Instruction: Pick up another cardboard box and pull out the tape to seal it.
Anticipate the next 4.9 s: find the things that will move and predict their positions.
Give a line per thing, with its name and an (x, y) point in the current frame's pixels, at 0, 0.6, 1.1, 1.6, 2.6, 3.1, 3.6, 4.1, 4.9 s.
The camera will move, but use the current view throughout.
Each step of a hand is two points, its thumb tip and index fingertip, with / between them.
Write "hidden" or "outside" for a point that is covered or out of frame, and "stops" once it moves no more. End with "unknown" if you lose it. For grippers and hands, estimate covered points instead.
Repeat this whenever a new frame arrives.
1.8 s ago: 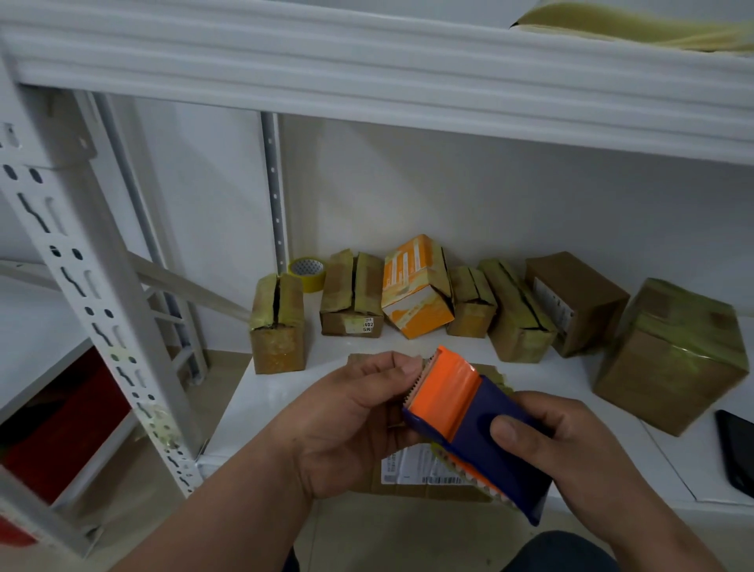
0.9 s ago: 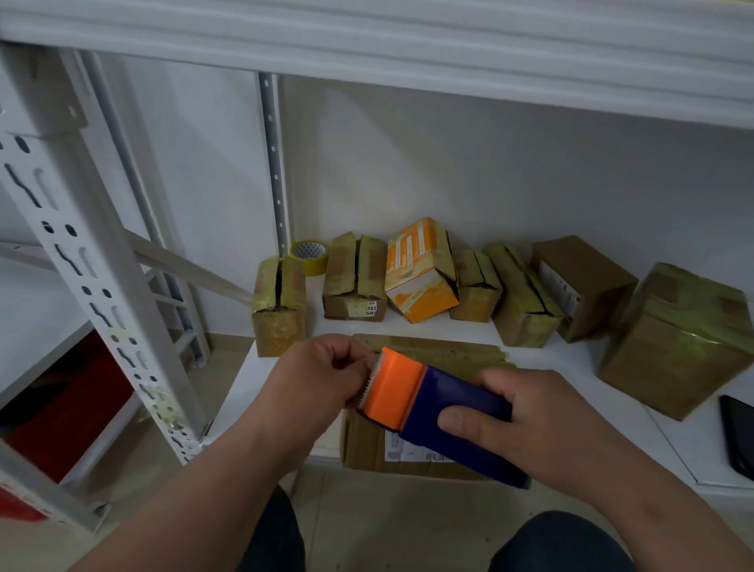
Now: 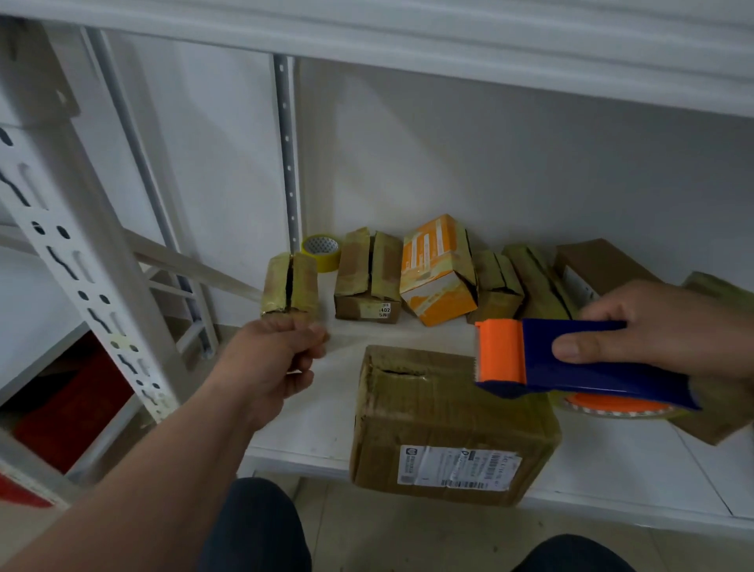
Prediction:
blue and orange tape dispenser: (583, 363) (553, 352) (540, 373) (538, 385) (550, 371) (612, 368) (660, 395) (647, 405) (622, 420)
left hand: (322, 332)/(327, 335) (333, 369)/(336, 374) (349, 398)/(350, 406) (349, 390)/(353, 419) (439, 455)/(421, 341) (438, 456)/(415, 332) (440, 457)/(416, 334) (441, 458)/(421, 335) (444, 456)/(437, 342)
right hand: (566, 347)/(571, 367) (496, 322)/(540, 355) (478, 357)/(527, 370) (479, 369)/(528, 377) (506, 355)/(536, 363) (560, 355)/(597, 369) (621, 375)/(643, 387) (603, 384)/(627, 399) (565, 403)/(608, 407)

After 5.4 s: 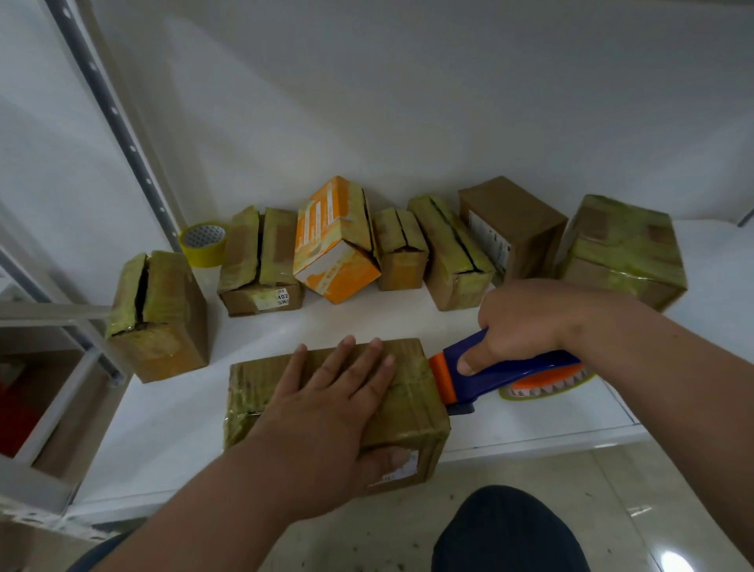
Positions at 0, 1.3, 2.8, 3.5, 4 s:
blue and orange tape dispenser: (510, 370) (506, 384) (425, 520) (375, 568) (499, 449)
brown cardboard box with white shipping label: (338, 419) (322, 392) (273, 407) stops
left hand: (412, 449)/(401, 349) (353, 456)/(364, 405) (324, 485)/(337, 474) (283, 467)/(295, 479) (181, 393)/(191, 391)
right hand: (453, 369)/(498, 351) (487, 359)/(512, 388) (440, 559)/(432, 497) outside/(392, 512) (511, 491)/(483, 415)

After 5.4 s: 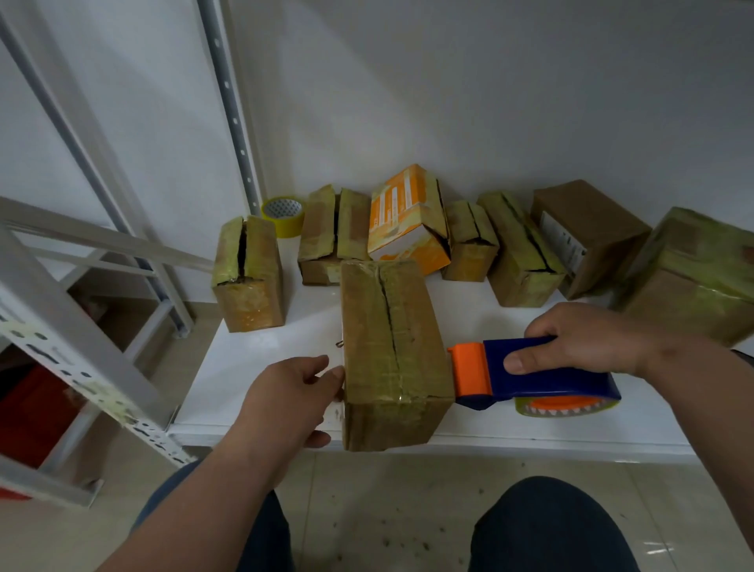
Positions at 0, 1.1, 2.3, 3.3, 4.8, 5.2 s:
blue and orange tape dispenser: (535, 374) (552, 384) (544, 381) (538, 336) (532, 385) (523, 401)
brown cardboard box with white shipping label: (394, 357) (396, 353) (400, 353) (382, 351) (414, 367) (414, 367)
left hand: (335, 362)/(325, 346) (433, 404)/(422, 321) (446, 412)/(460, 354) (323, 391)/(379, 348) (452, 325)/(451, 344) (447, 367)/(459, 352)
right hand: (500, 360)/(519, 363) (524, 366)/(536, 375) (508, 352)/(535, 372) (517, 315)/(555, 339) (561, 385)/(524, 376) (552, 413)/(512, 398)

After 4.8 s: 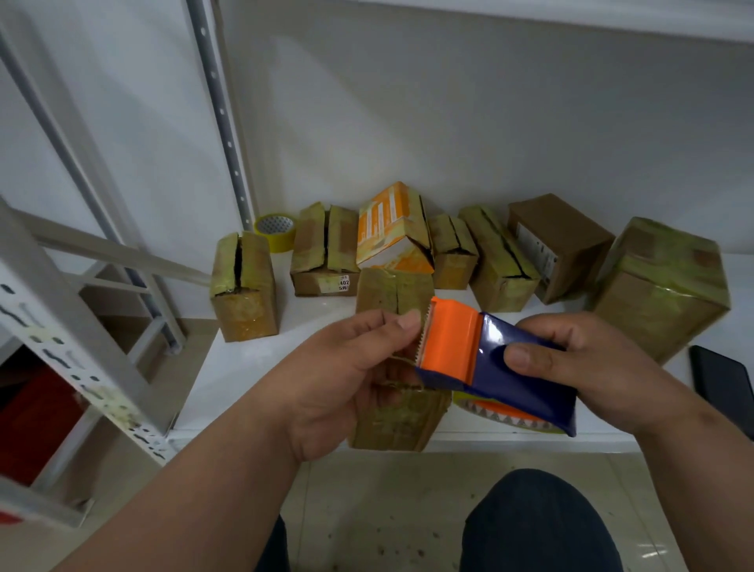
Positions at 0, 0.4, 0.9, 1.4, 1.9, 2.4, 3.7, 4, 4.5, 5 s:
blue and orange tape dispenser: (497, 366) (489, 378) (489, 389) (468, 388) (556, 364) (559, 357) (518, 375) (524, 380) (549, 384) (522, 386)
left hand: (427, 316)/(430, 337) (423, 349)/(435, 341) (374, 331)/(411, 370) (373, 346)/(383, 356) (332, 319)/(333, 323) (347, 330)/(344, 337) (419, 366)/(414, 308) (429, 400)/(424, 329) (432, 403)/(446, 341) (435, 403)/(453, 350)
right hand: (514, 358)/(494, 362) (506, 379)/(483, 381) (511, 386)/(492, 388) (477, 393)/(480, 386) (569, 361)/(550, 364) (530, 326)/(543, 353) (491, 355)/(506, 366) (501, 359)/(511, 374) (514, 363)/(540, 378) (474, 368)/(509, 376)

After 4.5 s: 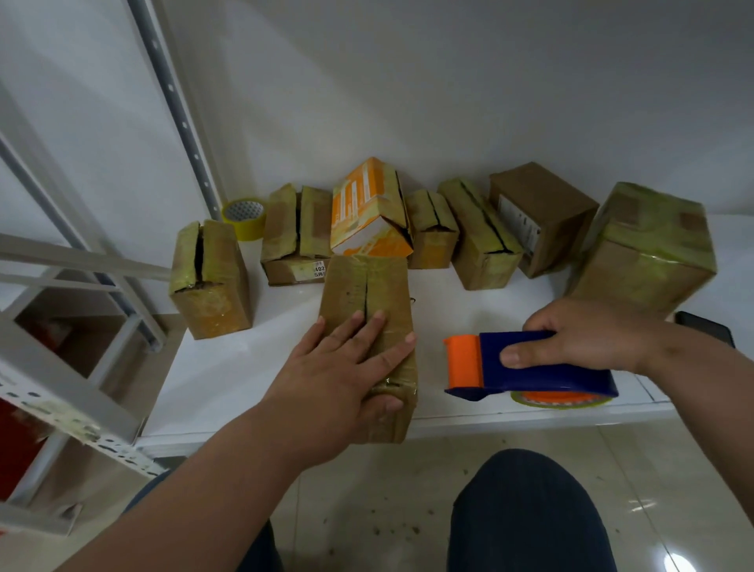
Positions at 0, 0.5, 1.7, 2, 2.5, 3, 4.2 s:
blue and orange tape dispenser: (530, 367) (503, 370) (524, 353) (510, 350) (515, 341) (504, 357) (474, 377)
brown cardboard box with white shipping label: (369, 349) (372, 349) (370, 336) (371, 340) (384, 364) stops
left hand: (406, 396)/(420, 328) (411, 394)/(428, 337) (371, 393)/(384, 324) (343, 380)/(366, 314) (294, 384)/(330, 357) (324, 418)/(349, 363) (396, 319)/(404, 333)
right hand: (493, 347)/(521, 360) (452, 354)/(490, 359) (519, 317)/(528, 351) (510, 315)/(521, 356) (525, 325)/(543, 358) (528, 359)/(520, 353) (496, 380)/(485, 369)

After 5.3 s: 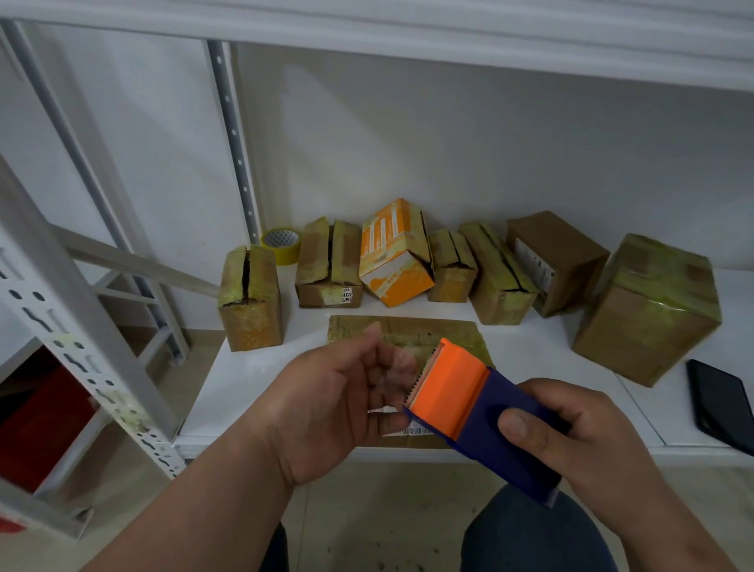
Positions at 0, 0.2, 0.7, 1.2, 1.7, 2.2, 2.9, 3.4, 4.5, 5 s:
blue and orange tape dispenser: (487, 419) (471, 419) (502, 373) (563, 312) (577, 318) (576, 325) (561, 352) (561, 360) (576, 359) (585, 365)
left hand: (389, 331)/(414, 370) (397, 361)/(401, 375) (318, 301)/(322, 304) (314, 295)/(310, 299) (305, 316)/(300, 318) (318, 322)/(313, 327) (320, 336)/(330, 339) (337, 307)/(324, 280) (463, 401)/(469, 342) (452, 405)/(465, 345)
right hand: (519, 421)/(497, 420) (501, 418)/(477, 406) (525, 378)/(507, 373) (571, 296)/(560, 316) (540, 293)/(574, 324) (535, 307)/(567, 325) (528, 334)/(549, 344) (536, 340)/(551, 355) (579, 338)/(560, 355) (578, 355)/(567, 364)

